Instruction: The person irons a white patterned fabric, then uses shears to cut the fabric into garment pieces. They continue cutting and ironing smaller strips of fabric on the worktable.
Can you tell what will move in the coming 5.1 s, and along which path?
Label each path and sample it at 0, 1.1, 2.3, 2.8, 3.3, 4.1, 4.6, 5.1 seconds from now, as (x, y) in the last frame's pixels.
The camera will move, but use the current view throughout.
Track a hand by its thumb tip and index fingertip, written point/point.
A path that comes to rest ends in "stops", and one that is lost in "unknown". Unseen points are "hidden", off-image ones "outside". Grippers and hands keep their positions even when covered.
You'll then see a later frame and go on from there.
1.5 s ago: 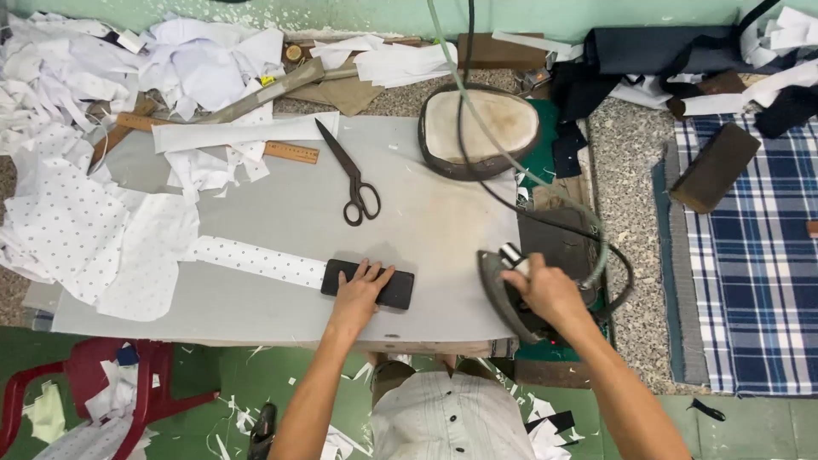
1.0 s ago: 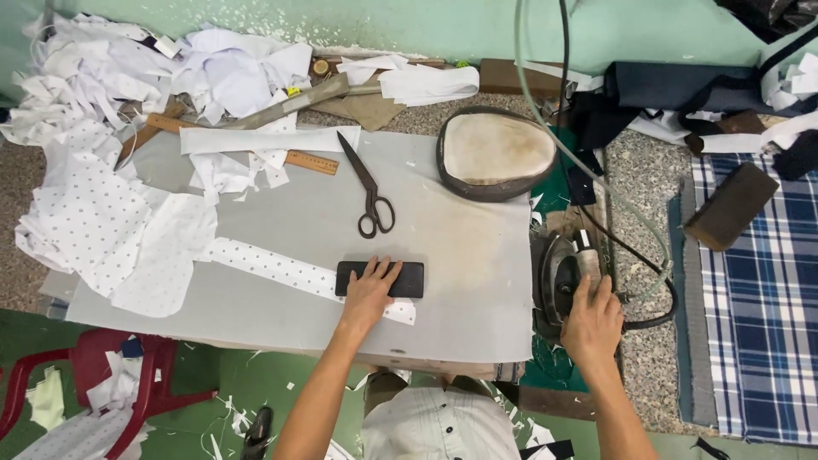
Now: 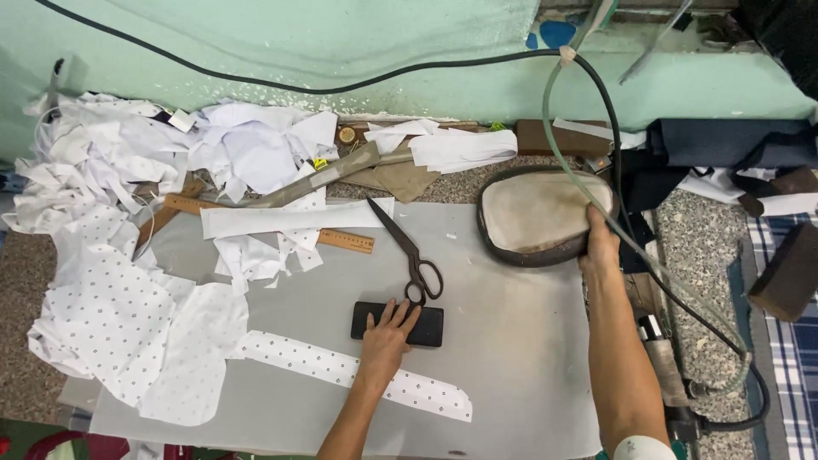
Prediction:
black rectangular block: (397, 323) (399, 278) stops
large white dotted fabric piece: (134, 326) (134, 326) (200, 314) (384, 341) (380, 352) (329, 286) (392, 363) (400, 372)
oval beige pressing pad with dark rim: (546, 215) (535, 200) stops
left hand: (405, 348)/(418, 309) (321, 394)/(309, 394) (339, 405)/(352, 401) (364, 362)/(372, 356) (418, 437)/(426, 416) (79, 343)/(92, 342) (230, 441)/(252, 433) (264, 320)/(240, 299)
right hand: (592, 205)/(597, 219) (400, 300)/(402, 278) (362, 386)/(359, 365) (505, 403)/(535, 398) (458, 416)/(453, 410) (498, 363)/(472, 341) (530, 417)/(505, 388) (494, 430)/(503, 391)

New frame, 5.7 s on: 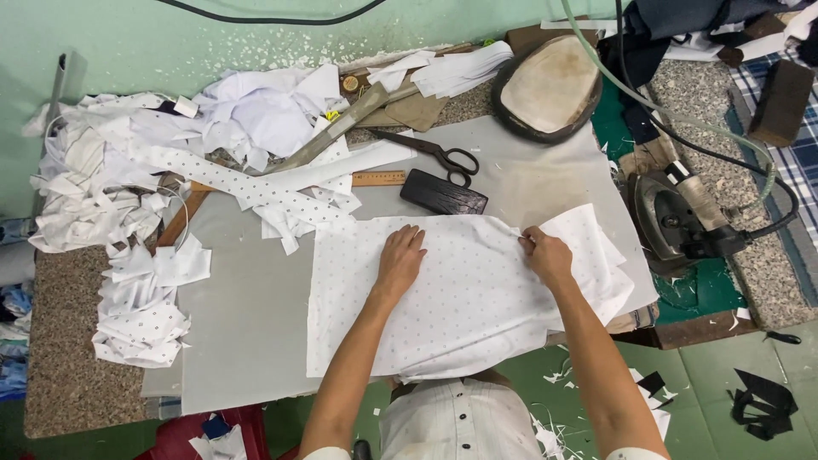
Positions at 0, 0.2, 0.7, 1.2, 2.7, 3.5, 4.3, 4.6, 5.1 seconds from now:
steam iron: (675, 217) (675, 217) (675, 217) (675, 217) (675, 217) (675, 217) (670, 215) (671, 228) (410, 301)
large white dotted fabric piece: (463, 291) (459, 290) (439, 300) (388, 285) (400, 251) (386, 251) stops
left hand: (425, 249)/(423, 232) (436, 233)/(433, 218) (425, 198)/(437, 221) (339, 358)/(324, 338) (341, 323)/(336, 311) (332, 307)/(296, 294) (584, 316)/(573, 290) (491, 314)/(469, 292) (239, 362)/(218, 351)
right hand: (523, 242)/(526, 238) (519, 250)/(513, 245) (496, 256)/(504, 250) (414, 291)/(407, 267) (518, 280)/(526, 253) (659, 238)/(677, 224) (676, 187)/(681, 190) (663, 201)/(684, 199) (378, 300)/(402, 283)

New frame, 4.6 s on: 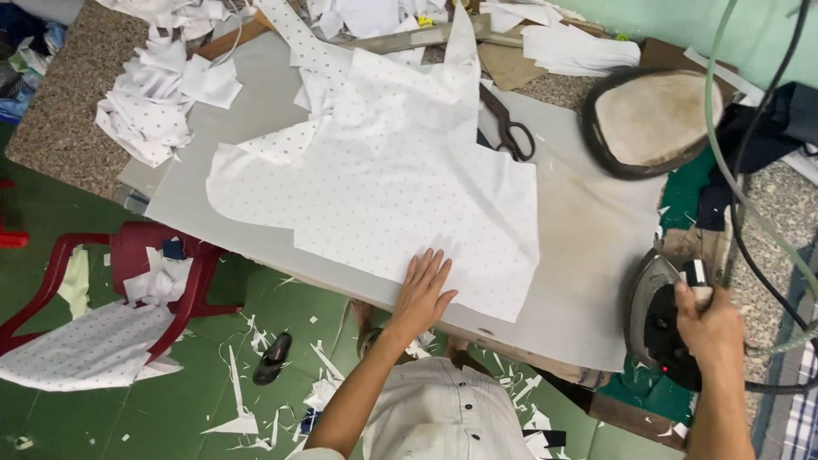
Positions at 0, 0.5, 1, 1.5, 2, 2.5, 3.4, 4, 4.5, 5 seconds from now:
steam iron: (671, 317) (384, 232) (274, 186) (393, 223) (490, 274) (591, 323) (686, 289) hidden hidden (682, 290)
narrow white dotted fabric strip: (305, 47) (305, 47) (305, 47) (305, 47) (305, 47) (305, 47) (305, 47) (305, 47) outside (335, 127)
left hand: (456, 291)/(450, 261) (213, 199)/(201, 178) (246, 187)/(234, 153) (268, 195)/(261, 162) (265, 192)/(259, 158) (289, 205)/(270, 173) (329, 219)/(313, 189) (235, 172)/(219, 153) (234, 170)/(221, 150) (325, 174)/(331, 149)
right hand: (682, 287)/(702, 298) (363, 215)/(395, 214) (238, 172)/(266, 169) (383, 194)/(404, 212) (501, 241)/(515, 267) (605, 298)/(617, 314) (644, 305)/(704, 280) (321, 81)/(328, 54) (323, 27)/(328, 26) (344, 130)/(342, 129)

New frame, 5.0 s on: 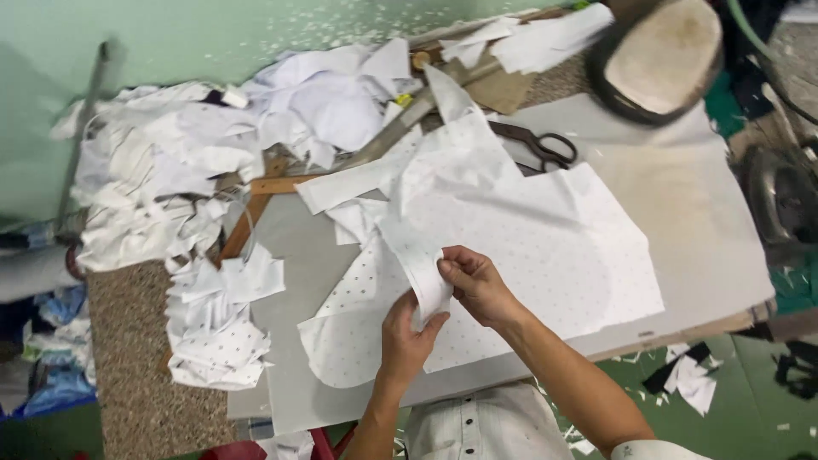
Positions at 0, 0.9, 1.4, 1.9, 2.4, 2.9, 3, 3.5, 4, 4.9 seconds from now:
narrow white dotted fabric strip: (419, 262) (520, 308) stops
large dark shears: (524, 135) (524, 135) (528, 130) (682, 131) (742, 211) (750, 234) (759, 238) (749, 244) (744, 241) (764, 254)
left hand: (445, 312)/(430, 284) (485, 324)/(458, 298) (473, 323)/(441, 308) (589, 316)/(560, 303) (643, 305)/(598, 300) (595, 297)/(542, 302) (595, 296)/(543, 303) (597, 297)/(543, 303) (578, 286)/(526, 296) (605, 303)/(585, 312)
right hand: (442, 265)/(435, 263) (618, 205)/(616, 193) (559, 150)/(546, 129) (692, 157)/(685, 161) (765, 225)/(742, 228) (804, 240)/(774, 238) (817, 246)/(783, 239) (805, 251)/(772, 241) (799, 249)/(769, 240) outside/(783, 255)

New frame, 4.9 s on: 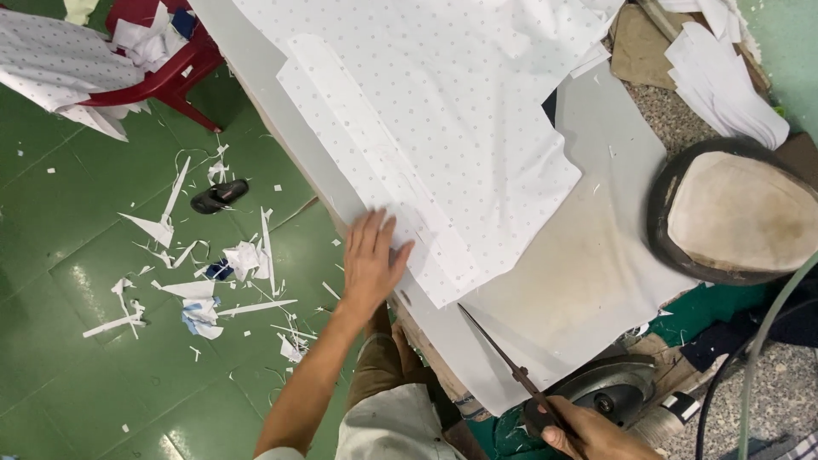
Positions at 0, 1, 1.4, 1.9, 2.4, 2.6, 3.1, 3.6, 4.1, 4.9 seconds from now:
large dark shears: (520, 373) (475, 334) (450, 302) (429, 271) (407, 238) (403, 232) (390, 203) (356, 159) (326, 123) (287, 75)
left hand: (411, 240)/(393, 219) (431, 294)/(435, 297) (429, 297)/(431, 296) (428, 298)/(432, 297) (425, 295)/(428, 297) (418, 285)/(408, 270) (394, 252)/(386, 239) (390, 252)/(386, 239) (386, 248)/(383, 234) (382, 245)/(379, 234)
right hand: (541, 421)/(525, 405) (503, 382)/(489, 385) (474, 350)/(471, 354) (456, 319)/(458, 326) (433, 285)/(441, 299) (434, 281)/(433, 290) (424, 263)/(417, 265) (390, 208)/(392, 229) (362, 169)/(364, 192) (318, 113)/(336, 149)

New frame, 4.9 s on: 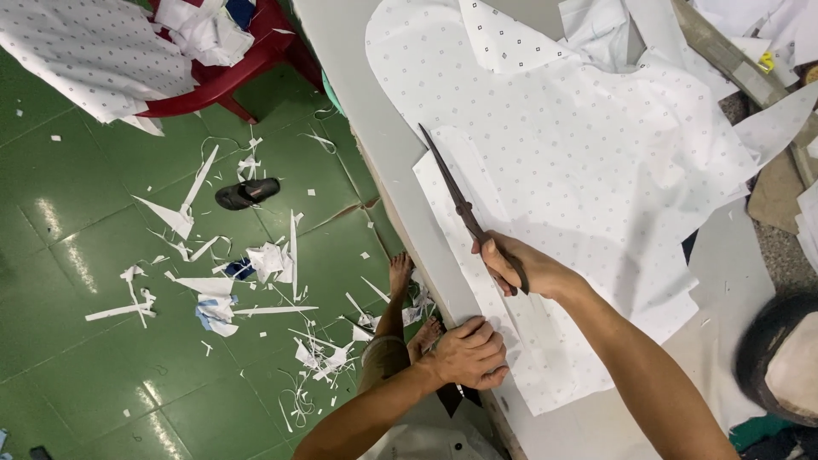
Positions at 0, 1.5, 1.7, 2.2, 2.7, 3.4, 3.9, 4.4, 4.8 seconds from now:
large white dotted fabric piece: (565, 189) (565, 189) (565, 189) (565, 189) (565, 189) (548, 200) (559, 207) stops
large dark shears: (464, 208) (615, 435) (615, 433) (601, 406) (588, 386) (675, 447) outside outside (633, 451)
left hand: (508, 367)/(501, 349) (564, 424)/(550, 378) (565, 422)/(551, 379) (565, 423)/(551, 380) (563, 424)/(552, 381) (628, 422)/(616, 367) (584, 407)/(581, 407) (565, 403)/(574, 417) (559, 401)/(544, 358)
right hand: (481, 244)/(471, 259) outside outside outside/(597, 439) (613, 432)/(593, 425) outside outside outside outside

